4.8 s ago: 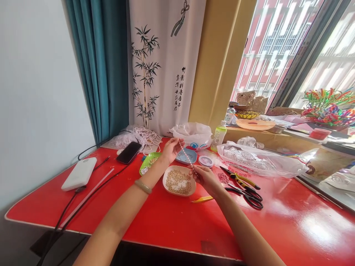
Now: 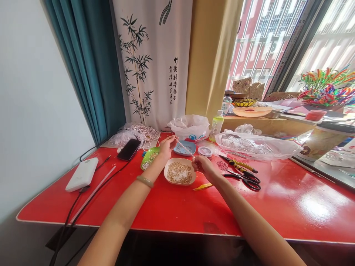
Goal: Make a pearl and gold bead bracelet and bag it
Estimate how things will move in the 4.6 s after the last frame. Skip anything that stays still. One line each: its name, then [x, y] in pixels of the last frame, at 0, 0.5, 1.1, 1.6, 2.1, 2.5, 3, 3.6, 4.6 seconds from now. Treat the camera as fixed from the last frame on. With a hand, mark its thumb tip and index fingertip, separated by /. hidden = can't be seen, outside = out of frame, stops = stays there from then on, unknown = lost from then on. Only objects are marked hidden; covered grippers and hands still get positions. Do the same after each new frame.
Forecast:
left hand: [175, 137]/[175, 136] [176, 137]/[175, 136] [177, 137]/[178, 136] [179, 138]/[179, 136] [181, 137]/[181, 136] [182, 138]/[182, 137] [184, 139]/[184, 139] [186, 141]/[187, 140] [189, 142]/[190, 142]

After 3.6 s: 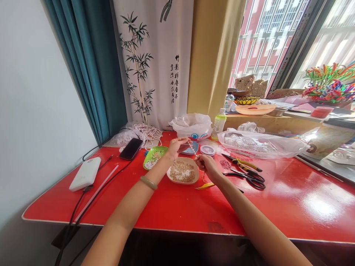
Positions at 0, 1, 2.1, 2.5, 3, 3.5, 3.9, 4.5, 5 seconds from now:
pearl and gold bead strand: [195, 154] [196, 155] [197, 158] [197, 157] [197, 158] [198, 157] [199, 160] [203, 168] [206, 171]
left hand: [189, 140]/[189, 139] [192, 141]/[193, 141] [194, 144]/[194, 145] [194, 143]/[194, 144] [194, 144]/[194, 145] [195, 146]/[196, 146] [197, 147]/[196, 148] [197, 146]/[197, 148] [203, 154]/[203, 157]
right hand: [195, 155]/[192, 154] [194, 156]/[191, 154] [195, 155]/[192, 155] [198, 156]/[195, 159] [195, 155]/[192, 153] [198, 157]/[195, 160] [199, 154]/[198, 162] [201, 150]/[198, 151] [205, 147]/[203, 151]

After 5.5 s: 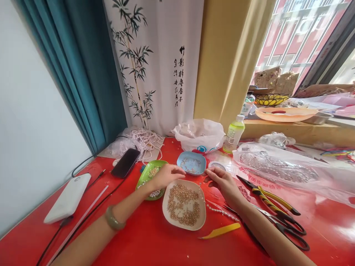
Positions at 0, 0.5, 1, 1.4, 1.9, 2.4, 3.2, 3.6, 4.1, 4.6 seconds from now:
pearl and gold bead strand: [214, 209] [207, 208] [206, 207] [208, 204] [206, 203] [203, 202] [205, 204] stops
left hand: [185, 176]/[186, 175] [182, 173]/[183, 174] [179, 179]/[181, 183] [178, 170]/[181, 171] [164, 168]/[166, 169] [156, 178]/[157, 178] [158, 171]/[158, 172] [158, 171]/[160, 171] [161, 175]/[161, 176] [161, 170]/[161, 169]
right hand: [207, 171]/[205, 174] [204, 172]/[202, 176] [206, 171]/[204, 174] [206, 167]/[205, 170] [196, 169]/[195, 172] [194, 175]/[193, 179] stops

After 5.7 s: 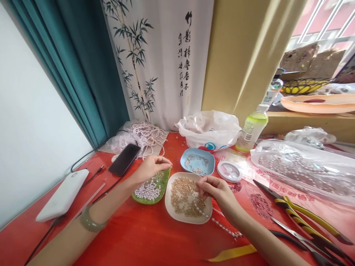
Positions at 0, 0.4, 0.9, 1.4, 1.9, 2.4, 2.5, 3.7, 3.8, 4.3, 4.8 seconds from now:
pearl and gold bead strand: [215, 222] [216, 220] [214, 217] stops
small bead: [171, 166] [196, 172] [195, 176] [196, 176] [196, 174] [196, 176] [196, 176] hidden hidden hidden hidden
left hand: [171, 166]/[172, 166] [195, 172]/[195, 172] [195, 175]/[193, 175] [195, 174]/[194, 175] [196, 173]/[195, 174] [194, 175]/[195, 174] [194, 175]/[195, 174] [158, 174]/[159, 175] [158, 171]/[159, 170] [192, 165]/[196, 166] [201, 158]/[206, 157]
right hand: [198, 182]/[199, 190] [200, 188]/[201, 195] [200, 189]/[202, 196] [199, 189]/[202, 196] [197, 187]/[199, 194] [197, 185]/[198, 193] [197, 185]/[198, 193] [200, 183]/[201, 191] [200, 183]/[200, 191] [197, 187]/[199, 197] [196, 189]/[197, 196]

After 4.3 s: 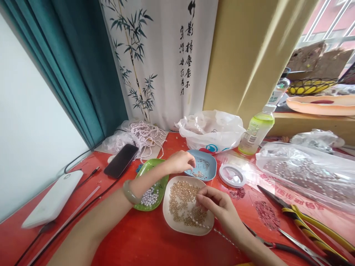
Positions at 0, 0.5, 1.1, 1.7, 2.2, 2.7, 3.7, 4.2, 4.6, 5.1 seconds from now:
tiny metal jewelry finding: hidden hidden hidden [204, 159] [205, 160] [208, 160] [200, 179] [201, 180] [201, 181] [202, 183]
left hand: [192, 169]/[196, 170] [201, 160]/[206, 160] [208, 161]/[208, 164] [204, 158]/[204, 159] [206, 161]/[205, 161] [211, 161]/[208, 161] [201, 180]/[199, 178] [202, 181]/[199, 179] stops
right hand: [198, 195]/[199, 205] [196, 196]/[197, 205] [197, 196]/[198, 204] [197, 200]/[198, 208] [197, 203]/[196, 210] [201, 196]/[200, 204] [202, 193]/[203, 203] [202, 192]/[204, 202] [203, 192]/[205, 202] [201, 190]/[200, 198]

